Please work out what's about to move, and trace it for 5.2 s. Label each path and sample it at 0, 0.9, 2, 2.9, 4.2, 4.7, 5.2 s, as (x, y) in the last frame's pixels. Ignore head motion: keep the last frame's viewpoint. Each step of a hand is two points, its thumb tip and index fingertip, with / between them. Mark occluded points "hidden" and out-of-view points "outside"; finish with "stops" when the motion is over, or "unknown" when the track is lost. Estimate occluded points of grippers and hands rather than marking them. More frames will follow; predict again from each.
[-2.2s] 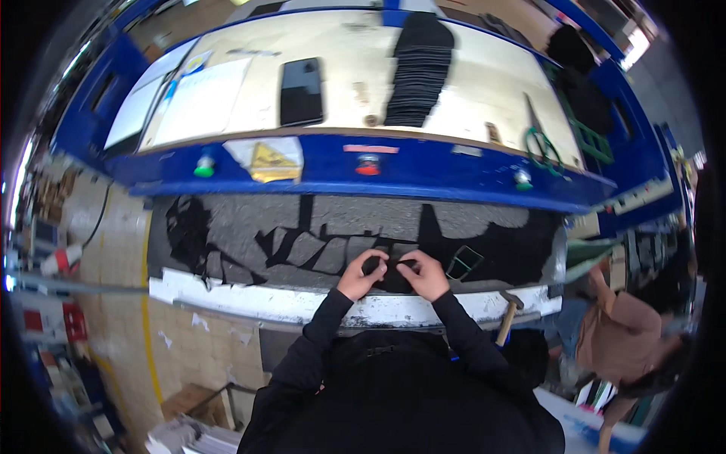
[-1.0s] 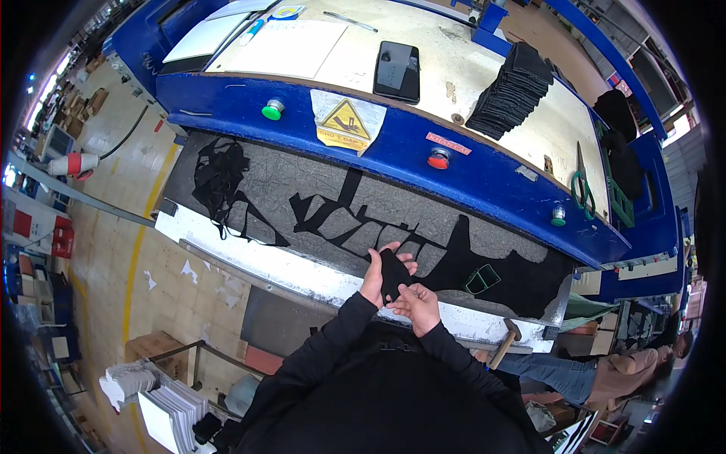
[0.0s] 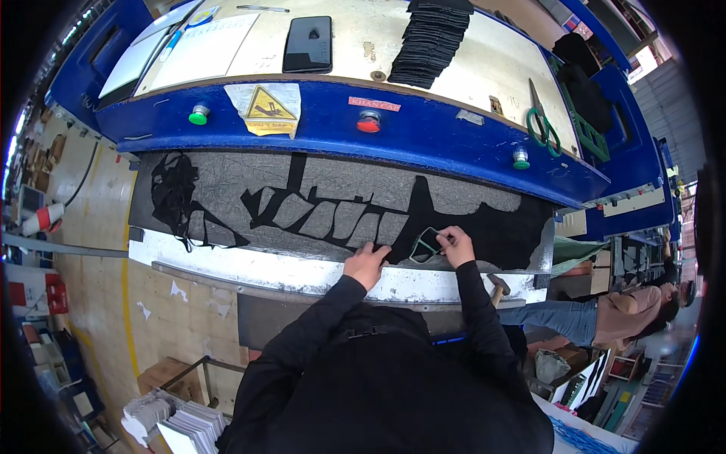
green metal cutting die: (428, 245) (406, 244) (407, 244) (411, 242) hidden hidden (419, 204)
bundle of black cut fabric pieces: (382, 253) (378, 251) (378, 249) (376, 248) (358, 243) (361, 239) (356, 265)
sliding press table with grey mat and white edge: (337, 233) (337, 233) (337, 233) (337, 233) (350, 213) (355, 208) (351, 218)
left hand: (387, 265)/(388, 248) (390, 261)/(386, 247) (388, 259)/(386, 246) (389, 258)/(387, 244) (354, 255)/(357, 233) (356, 247)/(355, 232) (352, 276)/(353, 255)
right hand: (439, 238)/(440, 237) (421, 239)/(422, 238) (420, 239)/(422, 238) (427, 251)/(429, 237) (436, 259)/(443, 251) (430, 259)/(438, 248) (426, 277)/(435, 271)

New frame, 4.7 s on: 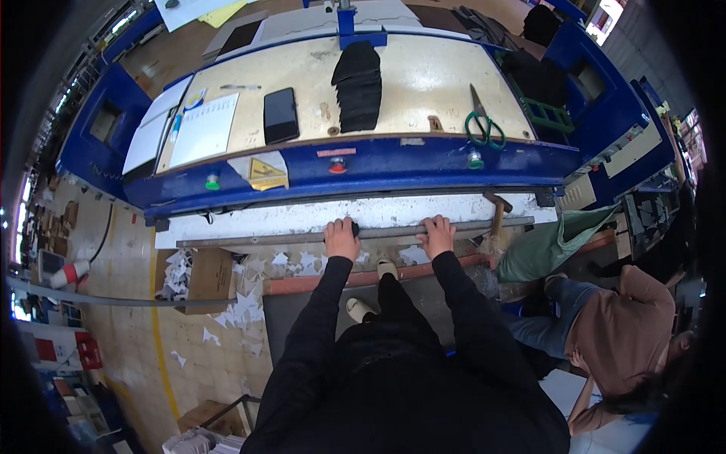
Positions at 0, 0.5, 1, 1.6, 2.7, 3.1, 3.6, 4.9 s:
green metal cutting die: hidden (398, 191) (395, 214) (446, 207) (450, 217) stops
bundle of black cut fabric pieces: (355, 229) (354, 256) (353, 248) (393, 228) (354, 240) (352, 238) (354, 237) (374, 270)
sliding press table with grey mat and white edge: (354, 213) (351, 222) (350, 235) stops
left hand: (353, 237)/(349, 224) (353, 260)/(350, 242) (357, 234)/(357, 225) (396, 219)/(397, 205) (323, 220)/(348, 206) (328, 214)/(333, 200) (349, 213)/(345, 201) (371, 271)/(370, 233)
right hand: (419, 236)/(423, 226) (417, 251)/(424, 244) (381, 213)/(396, 213) (430, 208)/(439, 203) (363, 228)/(357, 218) (352, 252)/(348, 229) (356, 254)/(352, 228) (369, 262)/(365, 253)

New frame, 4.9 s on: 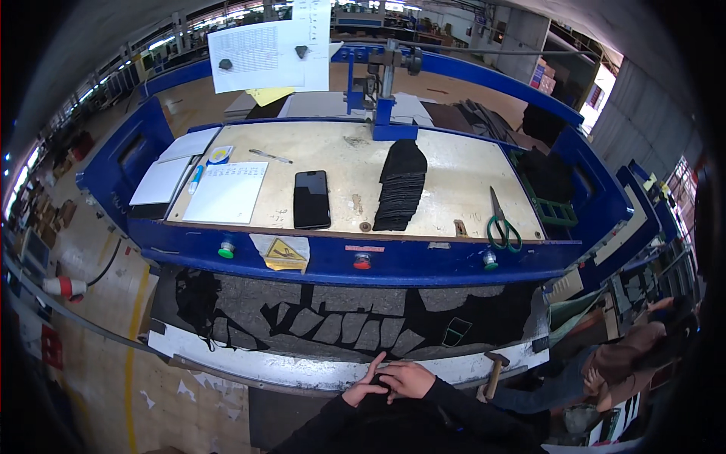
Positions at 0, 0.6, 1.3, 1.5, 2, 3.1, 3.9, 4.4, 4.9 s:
green metal cutting die: (456, 331) (456, 331) (456, 331) (456, 331) (456, 331) (454, 325) (426, 314) (419, 302) (437, 311)
bundle of black cut fabric pieces: (383, 384) (407, 357) (428, 154) (403, 148) (420, 149) (403, 159) stops
left hand: (385, 390)/(385, 352) (410, 352)/(412, 347) (430, 136)/(421, 144) (411, 136)/(395, 142) (442, 143)/(404, 112) (428, 333)/(427, 324) (412, 319)/(409, 308) (408, 308)/(405, 299) (404, 313)/(402, 304)
right hand: (385, 383)/(380, 374) (413, 345)/(402, 336) (481, 217)/(472, 216) (465, 226)/(463, 226) (468, 221)/(469, 224) (469, 315)/(463, 308) (434, 328)/(441, 312) (426, 317)/(433, 308) (439, 300)/(433, 291)

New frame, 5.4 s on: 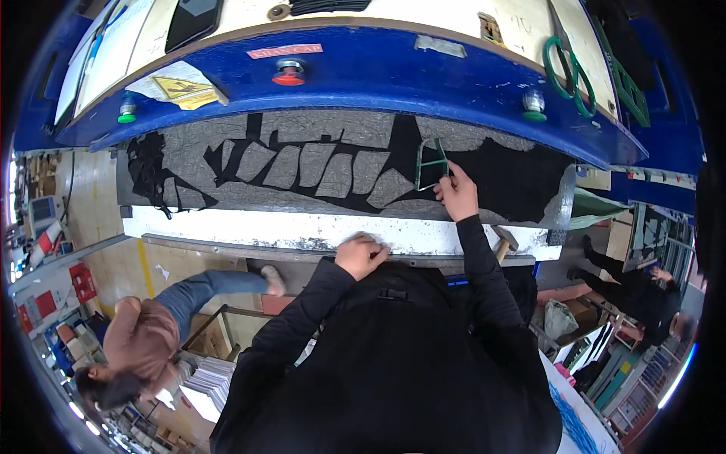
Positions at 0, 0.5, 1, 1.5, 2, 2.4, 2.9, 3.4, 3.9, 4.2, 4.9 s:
green metal cutting die: (431, 163) (408, 149) (411, 148) (410, 144) (410, 144) (420, 131) (420, 131) (420, 131) (420, 131) (416, 135) (468, 179)
sliding press table with grey mat and white edge: (338, 187) (338, 187) (338, 187) (338, 187) (338, 187) (351, 173) (343, 166) (351, 166) (344, 178) (355, 186) (355, 186)
left hand: (388, 252)/(378, 254) (391, 248)/(377, 252) (400, 180)/(393, 163) (393, 177)/(391, 165) (392, 178)/(391, 166) (364, 229)/(365, 224) (370, 220)/(366, 219) (366, 219)/(361, 223) (365, 244)/(356, 252) (377, 208)/(365, 222) (404, 151)/(396, 129)
right hand: (444, 177)/(444, 162) (422, 163)/(422, 151) (425, 165)/(425, 155) (424, 161)/(423, 150) (423, 162)/(423, 151) (509, 139)/(489, 140) (449, 207)/(445, 214) (401, 242)/(407, 236) (398, 259)/(405, 259) (402, 166)/(412, 156) (451, 184)/(457, 188)

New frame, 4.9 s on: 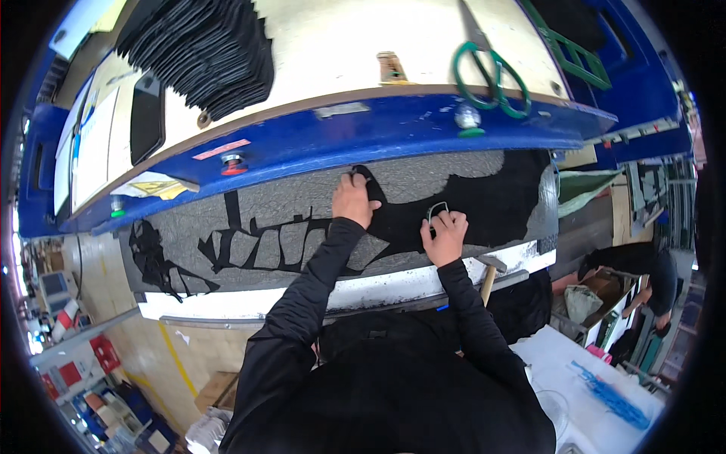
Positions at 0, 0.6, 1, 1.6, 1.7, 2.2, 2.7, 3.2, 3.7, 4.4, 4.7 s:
green metal cutting die: (438, 218) (422, 224) (411, 231) (408, 228) (407, 231) (406, 230) (410, 230) (412, 225) (412, 225) hidden hidden
small bunch of black cut fabric pieces: (366, 184) (291, 245) (360, 241) (362, 248) (377, 255) (383, 256) (378, 267) (372, 278) (343, 291) (334, 263) (329, 262)
sliding press table with grey mat and white edge: (346, 249) (346, 249) (346, 249) (346, 249) (346, 249) (346, 249) (346, 249) (339, 240) (340, 232) (341, 212) (341, 208)
left hand: (376, 203)/(364, 185) (296, 258)/(299, 243) (370, 241)/(368, 237) (377, 249)/(371, 240) (391, 256)/(384, 241) (395, 253)/(390, 244) (401, 257)/(399, 247) (384, 279)/(381, 265) (353, 288)/(350, 277) (334, 258)/(326, 257) (328, 257)/(320, 258)
right hand: (426, 223)/(433, 225) (423, 223)/(428, 221) (420, 220)/(419, 211) (418, 237)/(425, 238) (413, 242)/(420, 235) (411, 237)/(420, 218) (419, 241)/(426, 222) (424, 229)/(424, 219) (476, 199)/(459, 209) (405, 258)/(409, 258) (401, 254)/(404, 255)

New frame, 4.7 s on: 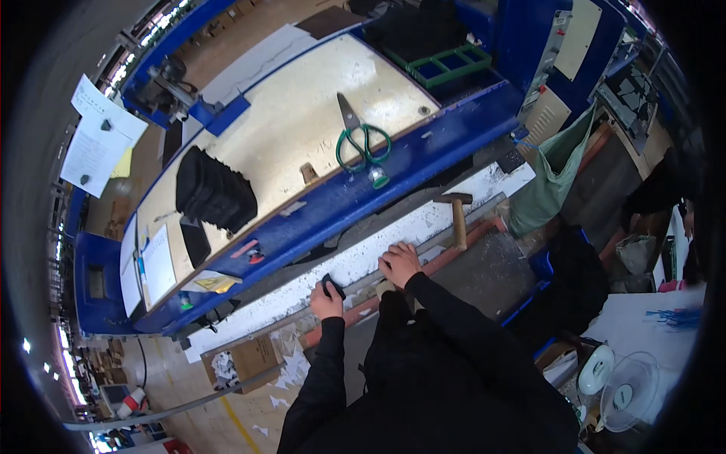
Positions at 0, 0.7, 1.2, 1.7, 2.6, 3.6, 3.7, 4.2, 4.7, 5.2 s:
green metal cutting die: hidden (360, 226) (410, 201) (418, 220) (418, 220) (418, 220) (418, 220) (410, 228) (413, 224) (409, 229)
small bunch of black cut fabric pieces: (332, 287) (342, 275) (372, 221) (377, 236) (369, 248) (384, 300) (385, 307) (393, 305) (374, 297) (391, 258)
left hand: (329, 282)/(325, 286) (343, 274)/(339, 274) (375, 228)/(367, 211) (382, 236)/(373, 233) (370, 251)/(370, 244) (387, 295)/(386, 289) (396, 306)/(394, 298) (399, 299)/(407, 305) (381, 289)/(387, 293) (397, 257)/(390, 249)
right hand: (382, 261)/(387, 262) (359, 240)/(361, 222) (397, 214)/(409, 208) (386, 240)/(389, 223) (378, 251)/(380, 246) (391, 288)/(386, 277) (397, 298)/(392, 293) (409, 225)/(389, 218) (413, 214)/(411, 210) (413, 229)/(412, 216)

